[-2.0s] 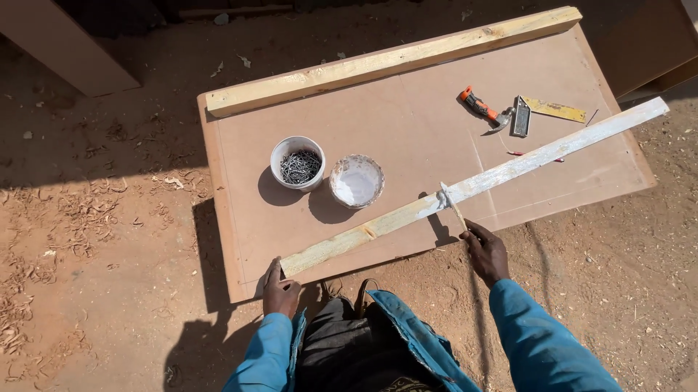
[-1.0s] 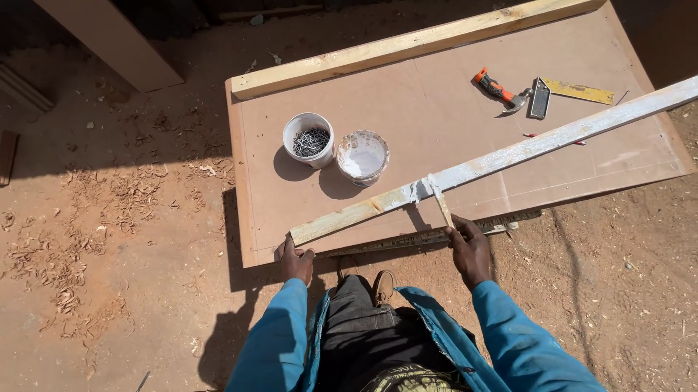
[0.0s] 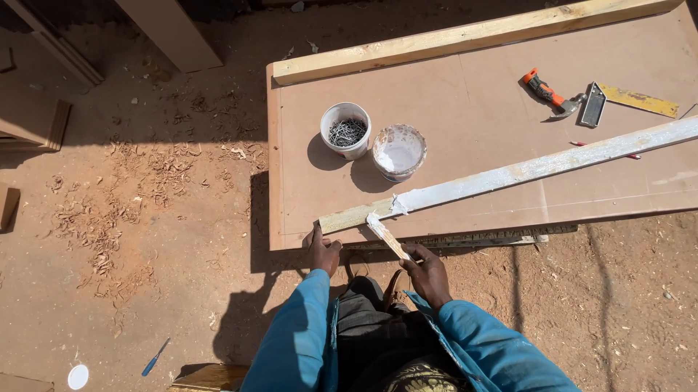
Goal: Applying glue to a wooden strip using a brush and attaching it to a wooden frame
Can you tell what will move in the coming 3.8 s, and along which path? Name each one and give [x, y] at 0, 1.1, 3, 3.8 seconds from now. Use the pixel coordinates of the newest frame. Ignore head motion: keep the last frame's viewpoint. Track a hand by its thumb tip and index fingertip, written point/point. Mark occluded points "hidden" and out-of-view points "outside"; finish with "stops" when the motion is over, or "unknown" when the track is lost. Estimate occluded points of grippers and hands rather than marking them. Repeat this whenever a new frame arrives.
thin wooden strip: [523, 172] [503, 175] [483, 169] [483, 169]
wooden glue spreader stick: [387, 237] [380, 240] [336, 246] [343, 242]
left hand: [337, 239]/[316, 226] [329, 254]/[323, 232] [290, 304]/[291, 301] [292, 300]/[295, 299]
right hand: [403, 259]/[404, 247] [384, 264]/[390, 249] [340, 267]/[343, 256] [346, 265]/[348, 251]

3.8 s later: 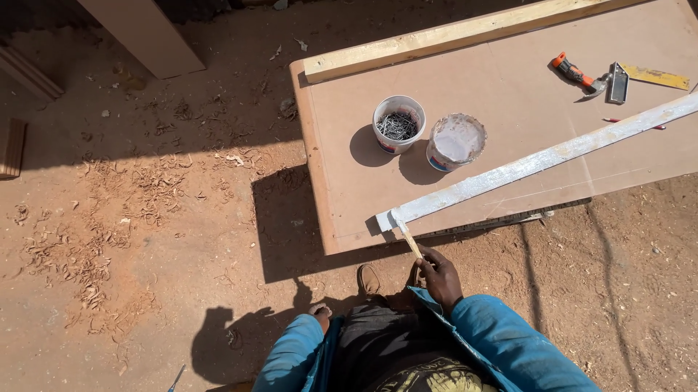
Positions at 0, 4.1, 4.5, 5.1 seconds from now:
wooden glue spreader stick: [409, 238] [516, 181] [496, 138] [472, 153]
left hand: [330, 305]/[330, 304] [392, 310]/[385, 309] [356, 264]/[352, 274] [380, 212]/[378, 227]
right hand: [417, 262]/[414, 248] [570, 183]/[552, 169] [528, 140]/[527, 131] [610, 107]/[596, 108]

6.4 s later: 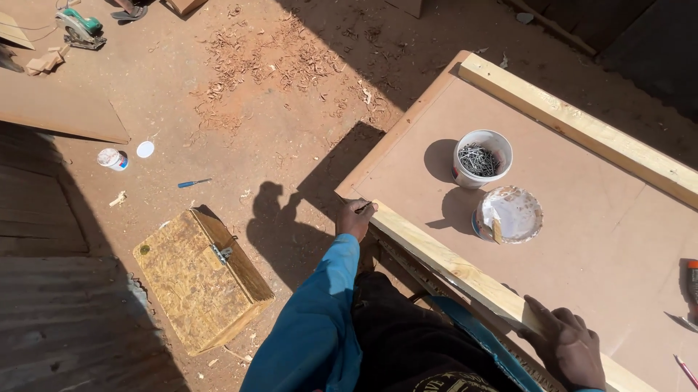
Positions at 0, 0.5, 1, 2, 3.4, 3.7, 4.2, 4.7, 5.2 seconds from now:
thin wooden strip: [519, 313] [505, 282] [504, 283] [495, 271] [472, 250] [467, 250] [459, 248] [508, 285] [519, 299]
left hand: [376, 206]/[365, 203] [364, 185]/[360, 183] [364, 184]/[361, 183] [363, 184]/[362, 181] [394, 213]/[394, 228] [392, 197]/[384, 218] [389, 195]/[382, 219] [364, 200]/[375, 212] [403, 256]/[399, 258]
right hand: [521, 330]/[529, 298] [487, 289]/[504, 269] [487, 286]/[499, 271] [474, 280]/[486, 254] [416, 239]/[434, 221] [423, 242]/[441, 223] [429, 245]/[441, 224] [436, 265]/[438, 247] [579, 299]/[581, 289]

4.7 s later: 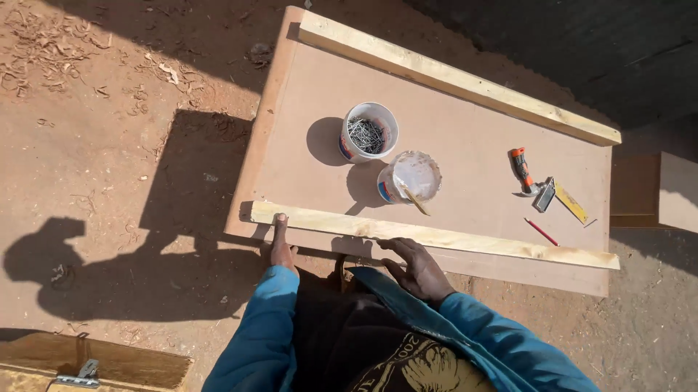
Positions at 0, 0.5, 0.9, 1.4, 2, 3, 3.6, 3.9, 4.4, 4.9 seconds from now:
wooden glue spreader stick: [413, 199] [413, 199] [413, 199] [420, 132] [414, 103] stops
plastic tub of white glue: [410, 179] [410, 179] [410, 179] [426, 126] [431, 114] stops
left hand: [271, 226]/[282, 228] [331, 254]/[323, 253] [298, 291]/[302, 290] [270, 348]/[269, 349] [247, 311]/[253, 313] [273, 268]/[268, 260] [336, 232]/[347, 228] [290, 268]/[300, 256] [255, 288]/[265, 276] [252, 283]/[262, 269]
right hand: [386, 259]/[378, 241] [488, 224]/[484, 214] [421, 143]/[419, 140] [448, 128]/[446, 125] [369, 139]/[367, 128] [382, 147]/[383, 151] [381, 189]/[378, 197] [361, 130]/[343, 125] [356, 133]/[349, 127] [356, 139]/[340, 134]

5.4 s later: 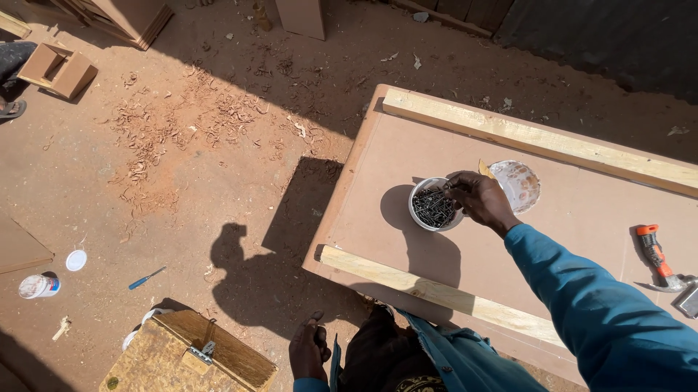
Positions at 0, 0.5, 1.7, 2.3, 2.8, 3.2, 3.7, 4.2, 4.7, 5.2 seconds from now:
small bunch of nails: hidden hidden hidden hidden [401, 285] [351, 306] [331, 322] [349, 311] [371, 316] [355, 321]
left hand: [313, 322]/[321, 312] [332, 313]/[341, 303] [347, 289]/[362, 290] [328, 302]/[342, 300] [391, 264]/[408, 268] [342, 282]/[352, 282] [319, 300]/[336, 303] [341, 290]/[354, 290] [361, 291]/[377, 292] [358, 292]/[372, 296]
right hand: [447, 193]/[445, 190] [474, 199]/[461, 196] [448, 209]/[441, 202] [447, 202]/[452, 202] [408, 280]/[409, 289] [444, 234]/[440, 236] [436, 203]/[437, 199] [458, 205]/[451, 209] [461, 233]/[448, 223] [441, 227]/[434, 222]

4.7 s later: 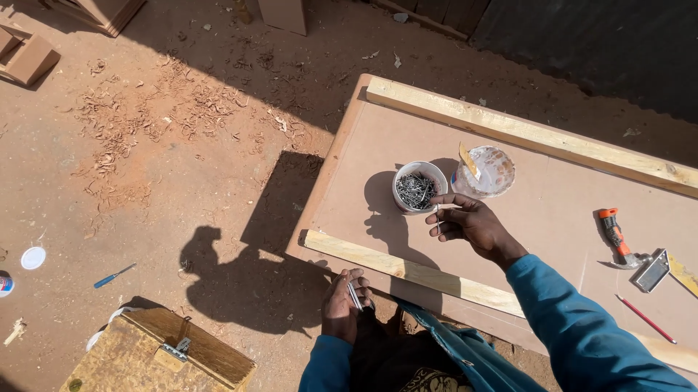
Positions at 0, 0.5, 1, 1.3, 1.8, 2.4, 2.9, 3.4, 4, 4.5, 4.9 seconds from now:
small bunch of nails: [354, 295] [338, 300] [323, 305] [327, 300] [346, 294] [398, 278] [410, 288] [387, 300] [359, 313] [321, 313] [299, 305]
left hand: [345, 270]/[361, 272] [342, 273]/[356, 277] [318, 286]/[330, 278] [322, 283]/[336, 280] [343, 273]/[356, 272] [400, 273]/[396, 269] [411, 289]/[407, 285] [392, 286]/[391, 259] [350, 284]/[358, 286] [312, 292]/[315, 288] [293, 284]/[301, 277]
right hand: [442, 210]/[430, 201] [422, 207]/[416, 202] [410, 197]/[408, 193] [434, 175]/[433, 175] [454, 183]/[449, 176] [401, 261]/[400, 255] [417, 274]/[415, 273] [423, 252]/[410, 250] [441, 187]/[438, 187] [451, 188]/[447, 193] [416, 183]/[409, 181]

